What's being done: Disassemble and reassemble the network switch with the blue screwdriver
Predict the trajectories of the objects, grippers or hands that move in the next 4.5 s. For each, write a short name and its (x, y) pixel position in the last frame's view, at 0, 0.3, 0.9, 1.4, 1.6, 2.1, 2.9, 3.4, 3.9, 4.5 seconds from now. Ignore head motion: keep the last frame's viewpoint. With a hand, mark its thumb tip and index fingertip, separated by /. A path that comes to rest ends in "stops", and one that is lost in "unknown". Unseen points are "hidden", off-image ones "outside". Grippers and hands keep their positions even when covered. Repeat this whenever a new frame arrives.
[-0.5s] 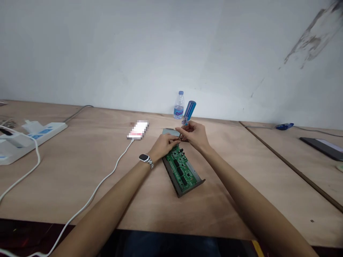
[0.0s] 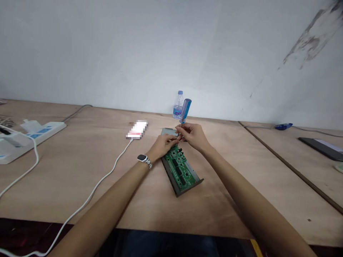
blue-handled screwdriver: (183, 120) (182, 119) (182, 119) (181, 120) (182, 119) (183, 119) (182, 119) (181, 119) (205, 133) (205, 141)
left hand: (178, 140)/(180, 141) (178, 141)/(178, 140) (178, 140)/(180, 140) (178, 140)/(179, 140) (178, 140)/(179, 141) (177, 140)/(179, 141) (178, 140)/(178, 140) (178, 141)/(177, 141) (170, 151)/(171, 149) (173, 152)/(173, 152)
right hand: (176, 128)/(176, 131) (176, 128)/(179, 132) (176, 128)/(177, 131) (176, 127)/(178, 131) (176, 128)/(176, 132) (176, 128)/(175, 132) (176, 130)/(179, 132) (175, 134)/(178, 137) (189, 138)/(189, 139) (189, 143)/(191, 144)

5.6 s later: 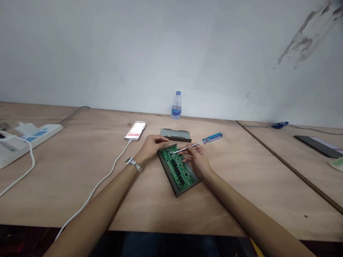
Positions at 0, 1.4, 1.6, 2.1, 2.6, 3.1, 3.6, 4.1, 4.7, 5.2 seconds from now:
blue-handled screwdriver: (200, 143) (199, 143) (200, 142) (210, 137) (215, 132) (201, 124) (181, 116) (179, 119) (180, 120) (181, 121)
left hand: (169, 142)/(170, 142) (164, 143)/(166, 144) (163, 141)/(165, 141) (180, 175)/(178, 164) (183, 160)/(173, 166) (176, 146)/(177, 148) (177, 140)/(180, 139) (178, 140)/(178, 140) (178, 141)/(174, 144) (178, 141)/(175, 145)
right hand: (187, 144)/(189, 146) (186, 145)/(188, 147) (187, 144)/(189, 145) (195, 138)/(197, 140) (199, 136)/(201, 137) (187, 134)/(189, 132) (173, 126)/(173, 128) (173, 127)/(172, 129) (176, 123)/(179, 125) (175, 122)/(179, 126)

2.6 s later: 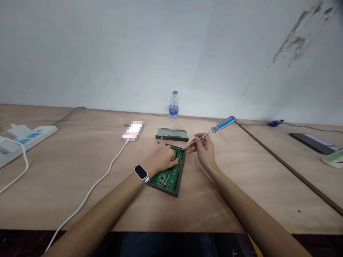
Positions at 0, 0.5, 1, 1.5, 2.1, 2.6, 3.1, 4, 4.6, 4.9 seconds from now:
blue-handled screwdriver: (211, 131) (197, 123) (177, 116) (175, 118) stops
left hand: (180, 159)/(170, 166) (173, 145)/(174, 147) (174, 139)/(177, 138) (174, 140)/(175, 139) (174, 141)/(171, 144) (174, 141)/(171, 144) (173, 140)/(177, 142) (175, 140)/(171, 143) (173, 141)/(172, 143) (172, 140)/(175, 140)
right hand: (195, 136)/(197, 136) (183, 133)/(185, 131) (169, 125)/(169, 127) (169, 127)/(169, 129) (172, 123)/(175, 124) (171, 121)/(175, 126) (172, 122)/(173, 126) (171, 125)/(174, 130) (169, 129)/(172, 130) (171, 129)/(171, 132)

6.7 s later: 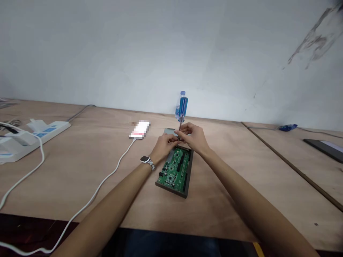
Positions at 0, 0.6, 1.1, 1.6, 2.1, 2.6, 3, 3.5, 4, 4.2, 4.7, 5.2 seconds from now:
blue-handled screwdriver: (182, 119) (182, 119) (185, 120) (183, 121) (202, 124) (204, 139) (207, 142) (208, 144) (208, 145) (208, 146) (206, 145) (205, 145)
left hand: (180, 141)/(179, 143) (180, 141)/(179, 142) (180, 141)/(180, 143) (181, 142)/(181, 143) (172, 150)/(173, 148) (173, 156)/(174, 155) (174, 151)/(174, 153) (174, 150)/(174, 146) (174, 144)/(174, 144) (173, 138)/(173, 140) (169, 143)/(169, 146) (169, 144)/(172, 146)
right hand: (176, 131)/(179, 131) (177, 131)/(180, 132) (177, 132)/(181, 134) (176, 135)/(180, 137) (187, 134)/(187, 136) (191, 143)/(194, 143) (191, 144)/(194, 146) (195, 142)/(197, 146) (194, 142)/(195, 146) (194, 141)/(195, 144) (192, 143)/(194, 146) (188, 145)/(191, 148)

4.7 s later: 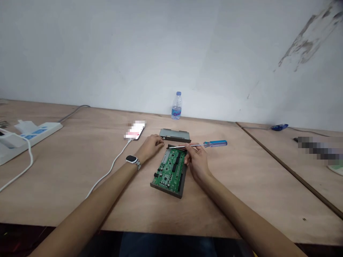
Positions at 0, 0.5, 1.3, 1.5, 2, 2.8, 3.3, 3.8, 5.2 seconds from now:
blue-handled screwdriver: (201, 145) (199, 145) (210, 131) (200, 124) (183, 119) (181, 121) (181, 120) (182, 121) (180, 119)
network switch chassis with green circuit board: (170, 171) (170, 171) (171, 172) (182, 171) (183, 168) (184, 169) (185, 168) (184, 169) (183, 164)
left hand: (165, 144)/(165, 146) (165, 145)/(167, 146) (183, 148)/(184, 150) (175, 147)/(175, 149) (179, 141)/(182, 140) (178, 143)/(180, 143) (179, 142)/(182, 142) (180, 145)/(178, 144) (179, 139)/(176, 141)
right hand: (187, 143)/(189, 146) (183, 145)/(186, 148) (195, 136)/(199, 137) (185, 133)/(190, 132) (175, 128)/(175, 129) (176, 123)/(181, 127) (177, 124)/(178, 125) (177, 127)/(179, 131) (175, 125)/(178, 130)

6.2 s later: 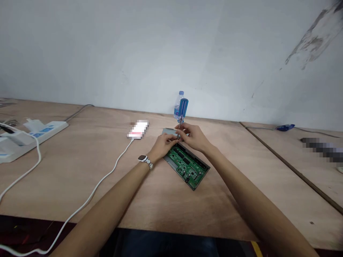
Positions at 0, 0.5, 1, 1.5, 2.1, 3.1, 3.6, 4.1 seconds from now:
blue-handled screwdriver: (181, 120) (181, 119) (182, 119) (181, 119) (182, 119) (204, 133) (206, 135) (207, 136)
network switch chassis with green circuit board: (186, 164) (186, 164) (186, 164) (186, 164) (186, 165) (183, 175) stops
left hand: (179, 140)/(180, 141) (178, 140)/(180, 140) (178, 140)/(181, 140) (178, 141)/(180, 141) (179, 141)/(179, 142) (174, 155)/(175, 152) (175, 152)/(174, 154) (173, 150)/(174, 152)
right hand: (177, 131)/(176, 131) (178, 131)/(176, 132) (178, 130)/(176, 131) (178, 131)/(176, 132) (178, 132)/(175, 129) (191, 138)/(192, 140) (192, 139)/(192, 140) (189, 140)/(190, 141)

